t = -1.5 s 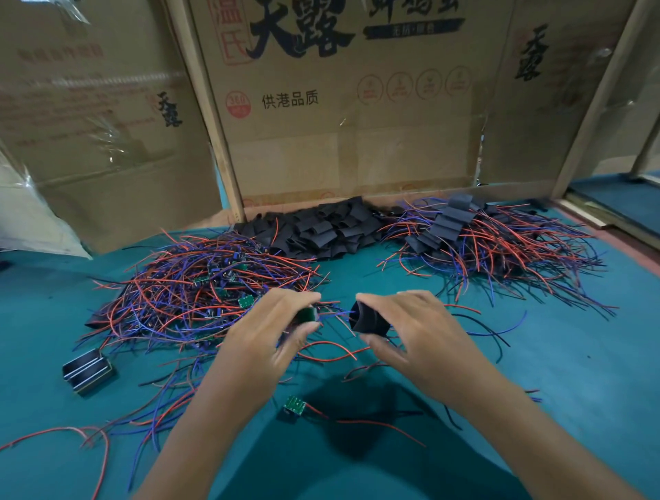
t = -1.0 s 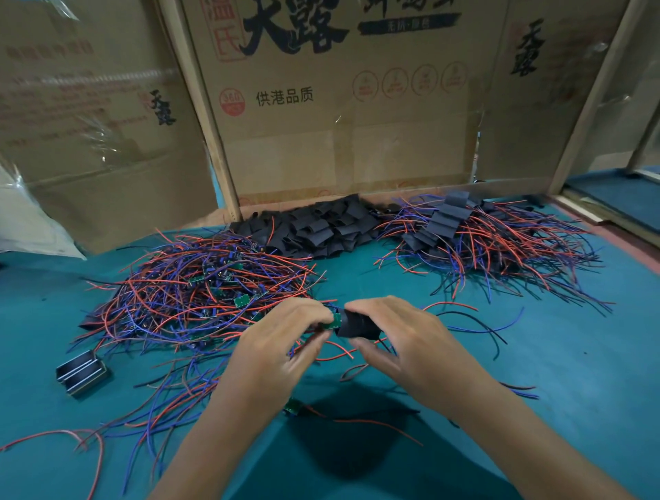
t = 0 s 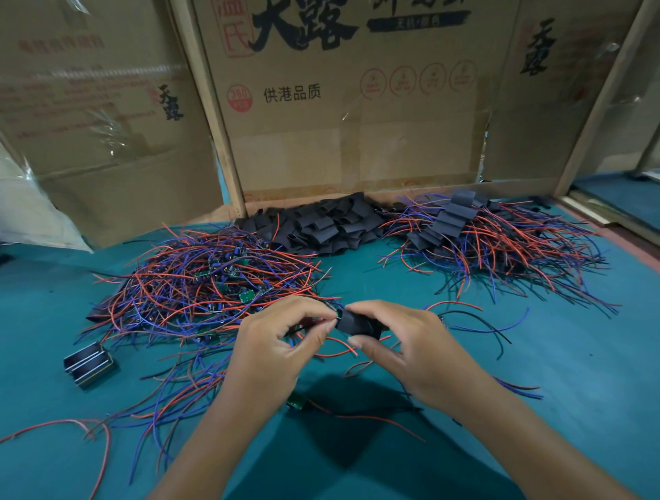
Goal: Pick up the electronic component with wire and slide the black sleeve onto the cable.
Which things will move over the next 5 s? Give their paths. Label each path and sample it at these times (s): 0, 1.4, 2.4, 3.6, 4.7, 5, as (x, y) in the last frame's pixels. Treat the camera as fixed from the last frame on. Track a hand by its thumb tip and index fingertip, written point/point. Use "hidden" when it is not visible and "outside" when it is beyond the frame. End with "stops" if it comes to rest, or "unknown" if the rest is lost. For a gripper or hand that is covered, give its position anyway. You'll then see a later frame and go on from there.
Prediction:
black heat-shrink sleeve: (358, 324) (477, 179) (486, 201) stops
small circuit board with wires: (339, 316) (477, 179) (486, 201) stops
black heat-shrink sleeve: hidden hidden hidden (351, 322) (394, 284) (391, 284)
small circuit board with wires: hidden hidden hidden (270, 300) (245, 283) (255, 284)
left hand: (328, 322)/(334, 320) (284, 305)/(283, 283) (272, 305)/(272, 294) (277, 303)/(268, 293) (245, 284)/(255, 263) (255, 287)/(266, 268)
right hand: (351, 337)/(345, 308) (479, 181)/(489, 197) (324, 219)/(330, 221) (352, 306)/(337, 315) (389, 294)/(383, 271) (389, 296)/(380, 271)

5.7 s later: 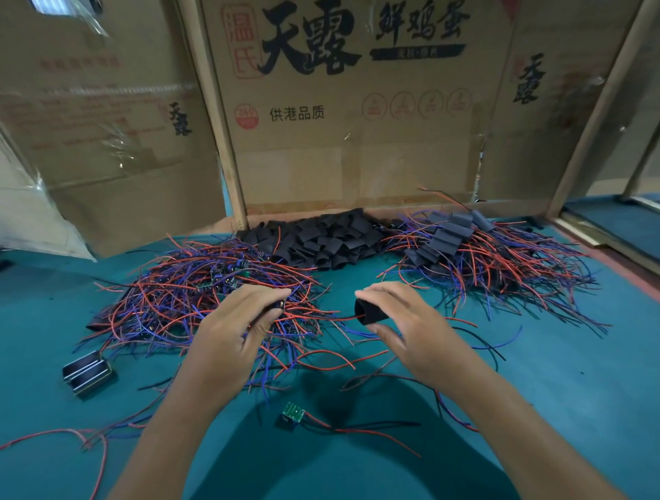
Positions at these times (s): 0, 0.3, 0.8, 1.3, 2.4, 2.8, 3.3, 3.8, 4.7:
black heat-shrink sleeve: (370, 310) (362, 318) (351, 332) (351, 333) (419, 260) (443, 238) (470, 214) stops
small circuit board with wires: (271, 307) (292, 313) (326, 329) (328, 321) (413, 258) hidden hidden hidden hidden
black heat-shrink sleeve: hidden hidden hidden hidden hidden hidden hidden (344, 245) (336, 349)
left hand: (276, 309)/(288, 290) (295, 318)/(305, 295) (328, 337)/(336, 315) (324, 343)/(336, 330) (299, 321)/(304, 300) (268, 319)/(276, 307) (265, 320)/(271, 311) (267, 317)/(272, 309) (337, 353)/(323, 350)
right hand: (371, 325)/(359, 294) (361, 333)/(353, 301) (345, 344)/(336, 311) (343, 347)/(336, 312) (407, 261)/(404, 250) (464, 204)/(475, 194) (317, 266)/(323, 250) (338, 240)/(333, 249) (339, 343)/(336, 353)

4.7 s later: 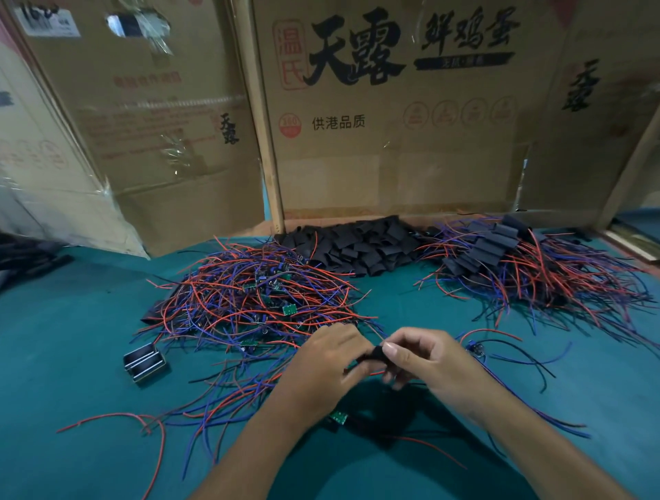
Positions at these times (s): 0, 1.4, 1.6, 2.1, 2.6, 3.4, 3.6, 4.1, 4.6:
black heat-shrink sleeve: (381, 355) (397, 341) (409, 337) (406, 339) (401, 341) (392, 348) (392, 351) (386, 351) (382, 349)
small circuit board with wires: hidden (270, 292) (270, 293) (257, 304) (268, 308) (270, 311) (272, 312) (324, 330) (360, 339)
left hand: (382, 359)/(367, 355) (268, 280)/(273, 275) (284, 290)/(286, 277) (255, 285)/(274, 285) (275, 284)/(286, 291) (279, 287)/(290, 296) (283, 288)/(295, 298) (336, 311)/(353, 304) (369, 322)/(379, 301)
right hand: (385, 349)/(380, 359) (404, 324)/(380, 339) (409, 320)/(395, 340) (404, 324)/(394, 340) (391, 357)/(391, 338) (388, 365)/(378, 336) (386, 366)/(374, 336) (379, 369)/(378, 344) (369, 364)/(370, 337)

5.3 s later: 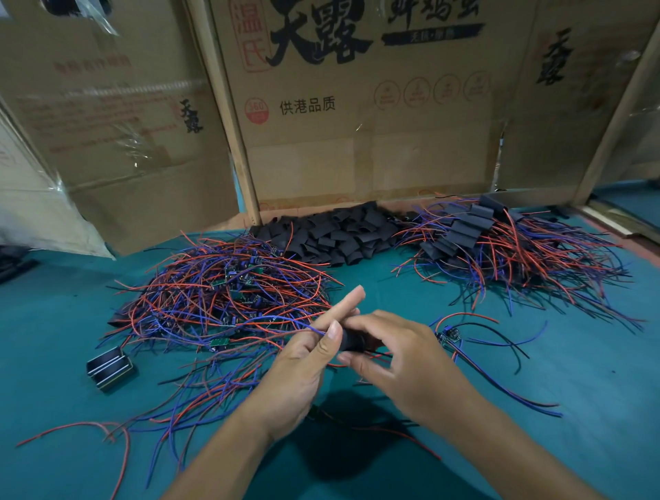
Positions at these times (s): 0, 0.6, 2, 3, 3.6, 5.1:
black heat-shrink sleeve: (354, 340) (365, 328) (455, 218) hidden hidden hidden
small circuit board with wires: (338, 336) (348, 324) (450, 219) hidden hidden hidden
left hand: (350, 322)/(363, 297) (328, 324)/(354, 297) (343, 339)/(346, 308) (294, 311)/(299, 303) (286, 309)/(291, 303) (284, 308)/(285, 294)
right hand: (337, 352)/(336, 329) (356, 339)/(342, 313) (441, 225)/(437, 217) (351, 239)/(354, 242) (324, 241)/(320, 246) (353, 318)/(352, 320)

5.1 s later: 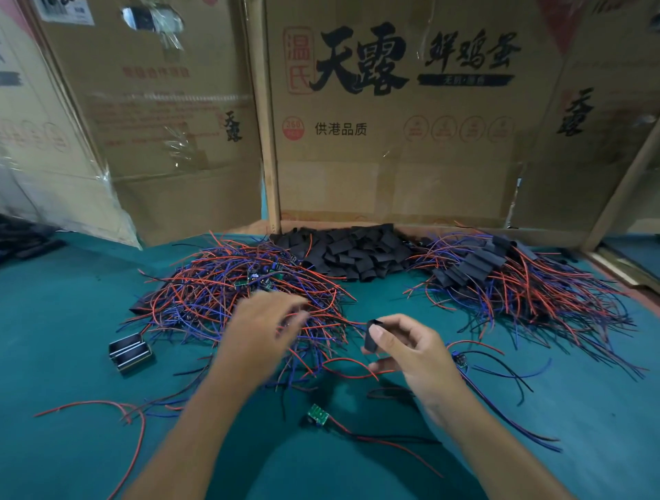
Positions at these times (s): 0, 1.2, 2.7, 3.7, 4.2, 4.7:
black heat-shrink sleeve: (373, 336) (389, 329) (363, 352) (342, 374) (340, 370) (334, 374)
small circuit board with wires: (289, 314) (252, 280) stops
left hand: (305, 315)/(306, 301) (245, 276)/(256, 267) (266, 287)/(259, 272) (260, 281)/(251, 269) stops
right hand: (372, 332)/(368, 334) (382, 327)/(385, 327) (354, 367)/(352, 340) (332, 393)/(330, 364) (328, 385)/(328, 361) (320, 387)/(328, 362)

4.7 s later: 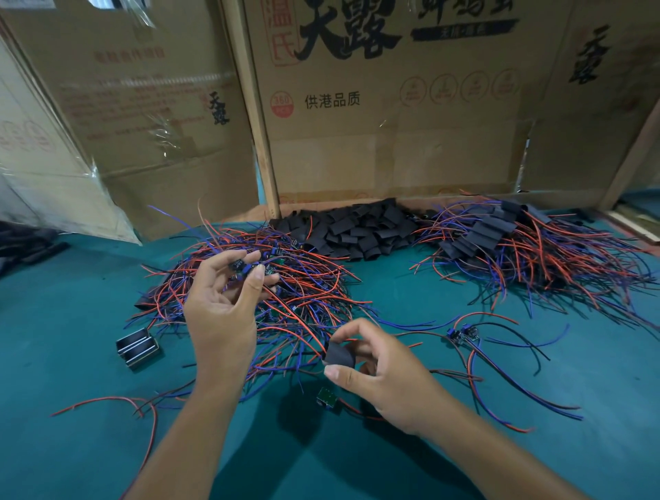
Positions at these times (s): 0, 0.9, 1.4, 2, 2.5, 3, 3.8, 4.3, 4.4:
black heat-shrink sleeve: (339, 356) (384, 313) (388, 313) (382, 319) (394, 307) (455, 231) hidden hidden hidden
small circuit board with wires: (247, 270) (366, 300) (374, 306) (377, 318) (389, 307) (451, 230) hidden hidden hidden
left hand: (255, 266)/(243, 253) (357, 309)/(367, 282) (368, 317)/(377, 290) (352, 308)/(385, 306) (365, 314)/(366, 286) (357, 315)/(346, 264) (316, 296)/(314, 284) (310, 298)/(310, 287) (325, 303)/(317, 285)
right hand: (325, 371)/(333, 344) (363, 324)/(379, 306) (370, 324)/(382, 305) (380, 323)/(374, 305) (381, 304)/(379, 297) (441, 240)/(451, 228) (384, 230)/(389, 230) (362, 234)/(373, 220) (346, 239)/(353, 230)

